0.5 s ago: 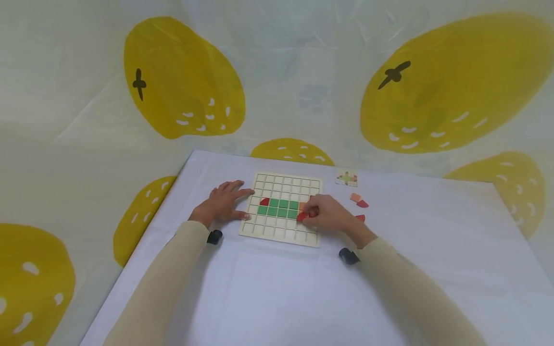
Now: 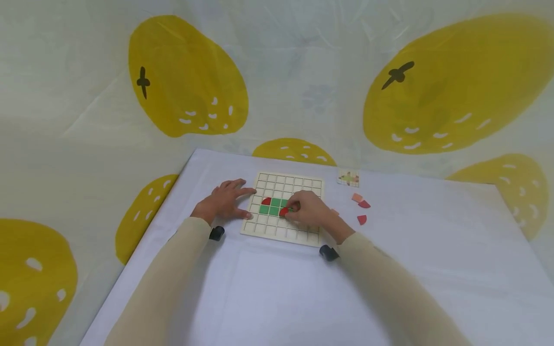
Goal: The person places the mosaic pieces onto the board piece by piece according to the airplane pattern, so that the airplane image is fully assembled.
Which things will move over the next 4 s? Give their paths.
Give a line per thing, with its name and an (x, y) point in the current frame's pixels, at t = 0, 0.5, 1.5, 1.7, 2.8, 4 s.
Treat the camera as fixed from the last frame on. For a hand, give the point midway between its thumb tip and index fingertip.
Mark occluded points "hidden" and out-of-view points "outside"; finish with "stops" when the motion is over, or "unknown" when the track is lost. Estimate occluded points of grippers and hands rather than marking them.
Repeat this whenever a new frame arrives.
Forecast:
red quarter-circle tile: (283, 211) (267, 207) (254, 207) stops
right hand: (292, 215) (276, 210) (262, 209) (262, 209) (326, 206) (340, 216)

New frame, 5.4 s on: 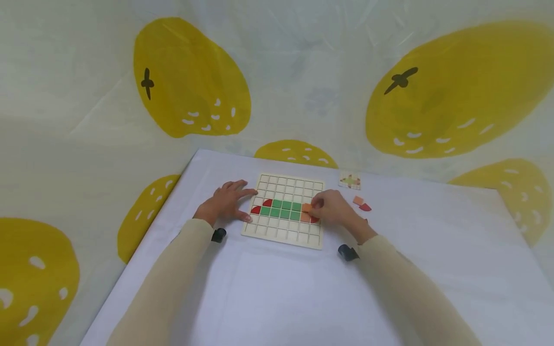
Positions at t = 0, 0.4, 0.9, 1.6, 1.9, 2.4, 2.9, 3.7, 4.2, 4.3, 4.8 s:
orange square tile: (306, 208) (301, 206) (293, 204) (288, 201) stops
right hand: (315, 212) (308, 210) (300, 206) (296, 204) (295, 202) (295, 199) (297, 196) (366, 221) (366, 222) (366, 220) (364, 225)

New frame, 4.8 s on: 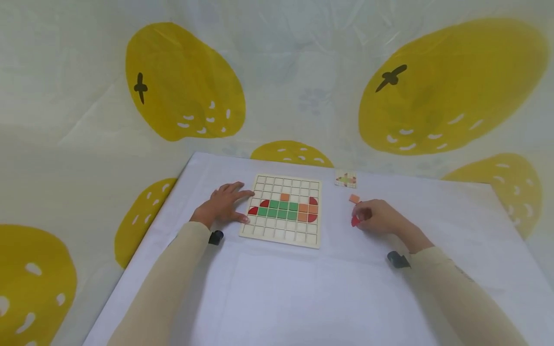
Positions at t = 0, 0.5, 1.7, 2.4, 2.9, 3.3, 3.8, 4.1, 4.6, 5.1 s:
red quarter-circle tile: (355, 221) (351, 220) (321, 206) (309, 201) (301, 198) (294, 197) (289, 194) (287, 193) stops
right hand: (360, 223) (358, 222) (329, 208) (316, 204) (308, 200) (301, 198) (296, 196) (294, 195) stops

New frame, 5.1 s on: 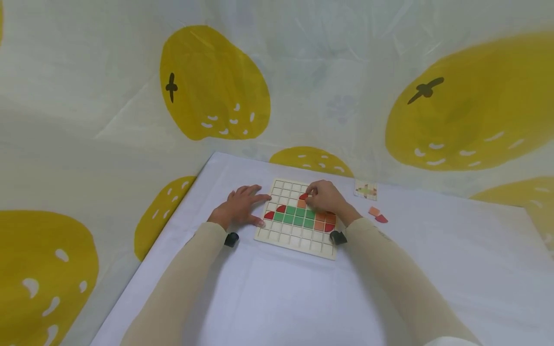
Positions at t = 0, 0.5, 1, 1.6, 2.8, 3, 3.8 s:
orange square tile: (374, 211) (374, 211) (374, 211) (374, 211) (363, 211) (359, 214) (343, 223)
right hand: (311, 198) (314, 195) (366, 198) (385, 213) (371, 216) (366, 218) (351, 226)

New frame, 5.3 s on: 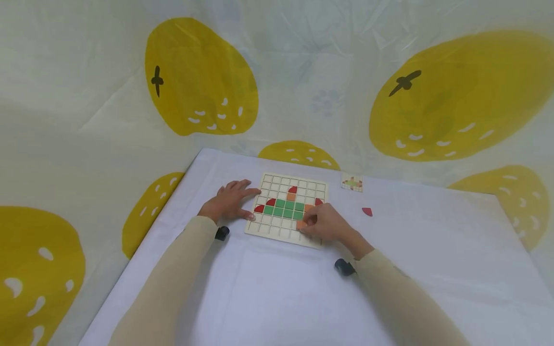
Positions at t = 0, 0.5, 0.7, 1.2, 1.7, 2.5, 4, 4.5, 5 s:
orange square tile: (300, 225) (291, 224) (289, 224) stops
red quarter-circle tile: (367, 211) (367, 211) (367, 211) (367, 211) (367, 211) hidden (352, 213) (340, 218) (335, 220)
right hand: (306, 230) (295, 229) (293, 227) (291, 227) (290, 227) (355, 204) (359, 218) (348, 222) (341, 225)

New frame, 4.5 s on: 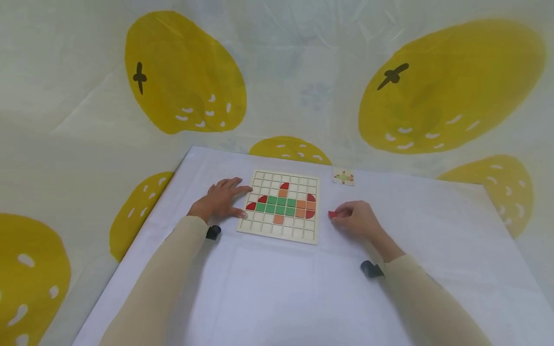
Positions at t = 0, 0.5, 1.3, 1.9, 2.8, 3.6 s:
red quarter-circle tile: (332, 214) (326, 217) (317, 222) (304, 223) (287, 228) (279, 228)
right hand: (340, 217) (333, 221) (323, 226) (310, 227) (292, 232) (283, 232)

